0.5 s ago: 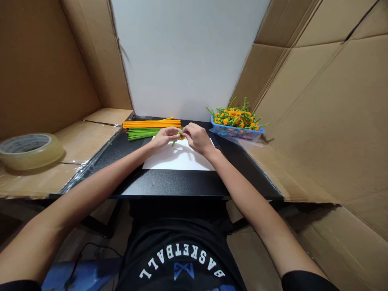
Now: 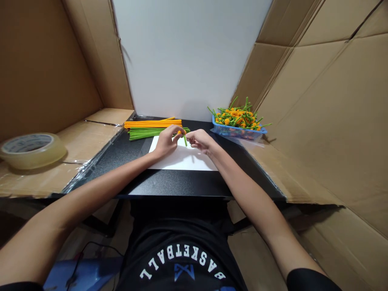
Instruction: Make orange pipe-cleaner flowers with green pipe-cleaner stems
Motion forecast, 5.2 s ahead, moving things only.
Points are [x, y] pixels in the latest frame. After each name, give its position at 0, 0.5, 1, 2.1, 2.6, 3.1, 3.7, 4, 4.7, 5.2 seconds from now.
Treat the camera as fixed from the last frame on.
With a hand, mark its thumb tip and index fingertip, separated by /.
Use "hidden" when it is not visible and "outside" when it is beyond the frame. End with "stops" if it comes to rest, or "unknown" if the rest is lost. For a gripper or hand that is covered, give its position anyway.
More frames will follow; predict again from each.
left hand: [181, 134]/[184, 134] [180, 132]/[177, 129] [183, 133]/[174, 130] [183, 139]/[186, 138] [184, 141]/[184, 140] [185, 145]/[186, 140] [180, 125]/[179, 126] [178, 121]/[176, 124] [184, 127]/[182, 128] [180, 124]/[176, 129]
right hand: [185, 138]/[189, 137] [183, 134]/[184, 136] [182, 133]/[186, 136] [188, 133]/[188, 130] [185, 132]/[188, 129] [188, 129]/[188, 126] [186, 125]/[189, 124] [187, 125]/[188, 124] [186, 125]/[187, 126] [182, 129]/[184, 129]

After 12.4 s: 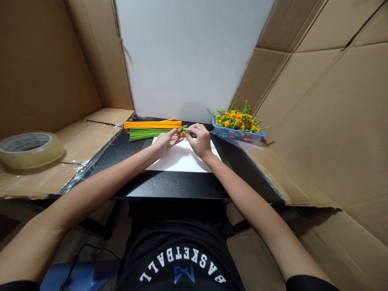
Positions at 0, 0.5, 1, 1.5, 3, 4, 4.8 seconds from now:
orange pipe-cleaner flower with green stem: [181, 133] [184, 134] [184, 136] [184, 136] [188, 140] [184, 140] [182, 135]
left hand: [180, 131]/[181, 131] [182, 132]/[184, 133] [184, 132]/[187, 134] [183, 135]/[186, 135] [187, 139]/[188, 141] [188, 137]/[183, 140] [183, 130]/[185, 135]
right hand: [184, 131]/[182, 132] [189, 125]/[188, 129] [183, 133]/[183, 134] [185, 135]/[187, 135] [184, 135]/[185, 135] [184, 137]/[186, 137] [187, 134]/[185, 138]

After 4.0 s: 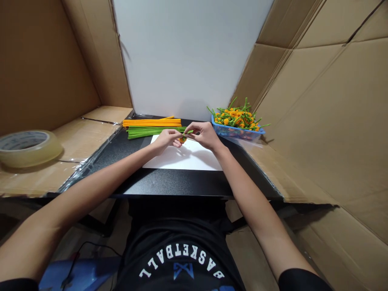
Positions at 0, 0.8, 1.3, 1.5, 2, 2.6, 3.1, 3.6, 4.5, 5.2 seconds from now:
orange pipe-cleaner flower with green stem: [183, 137] [181, 133] [181, 131] [180, 131] [181, 134] [173, 137] [173, 136] [172, 137] [179, 134] [183, 135]
left hand: [187, 134]/[182, 138] [182, 128]/[183, 133] [187, 136]/[184, 131] [182, 135]/[184, 131] [185, 128]/[183, 132] [182, 120]/[174, 135] [179, 115]/[173, 135] [178, 120]/[172, 134] [182, 140]/[180, 131] [183, 135]/[181, 137]
right hand: [183, 134]/[185, 135] [186, 132]/[184, 136] [186, 133]/[184, 134] [185, 133]/[185, 134] [183, 135]/[184, 135] [177, 137]/[180, 142] [177, 136]/[180, 142] [177, 137]/[179, 142] [184, 126]/[183, 129] [180, 134]/[182, 134]

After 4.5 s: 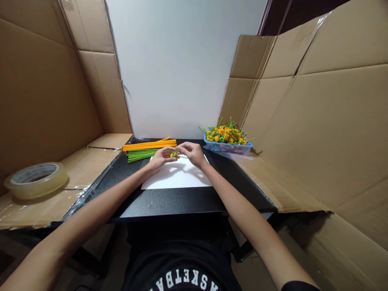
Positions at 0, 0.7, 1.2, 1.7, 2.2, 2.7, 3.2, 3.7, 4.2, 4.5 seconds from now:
orange pipe-cleaner flower with green stem: [174, 154] [178, 155] [181, 151] [209, 120] [214, 127] hidden hidden hidden hidden hidden
left hand: [177, 160]/[176, 151] [178, 155]/[177, 157] [155, 154]/[155, 152] [153, 154]/[155, 154] [153, 153]/[157, 152] [154, 150]/[157, 148] [159, 152]/[155, 152] [154, 148]/[153, 150] stops
right hand: [178, 147]/[177, 150] [175, 154]/[178, 154] [182, 150]/[183, 147] [209, 123]/[207, 119] [216, 127]/[211, 127] [172, 153]/[169, 151] [170, 145]/[169, 145] [167, 146]/[168, 146] [167, 148]/[167, 148] [167, 143]/[164, 143]

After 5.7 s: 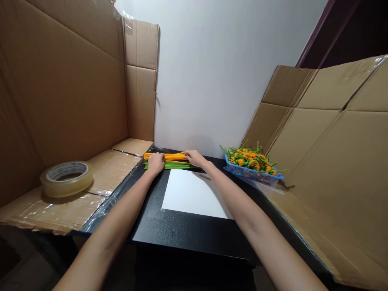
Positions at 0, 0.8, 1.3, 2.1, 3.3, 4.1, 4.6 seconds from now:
pair of orange pipe cleaners: [170, 156] [197, 149] [200, 185] [213, 216] [214, 158] [215, 159] [216, 163]
left hand: [163, 159]/[164, 159] [172, 152]/[171, 153] [203, 157]/[204, 167] [209, 164]/[204, 169] [217, 160]/[210, 159] [217, 162]/[217, 159] [212, 164]/[215, 163]
right hand: [186, 157]/[185, 157] [215, 160]/[215, 163] [207, 167]/[206, 171] [204, 168]/[203, 172] [217, 159]/[212, 158] [219, 159]/[215, 162] [217, 162]/[215, 166]

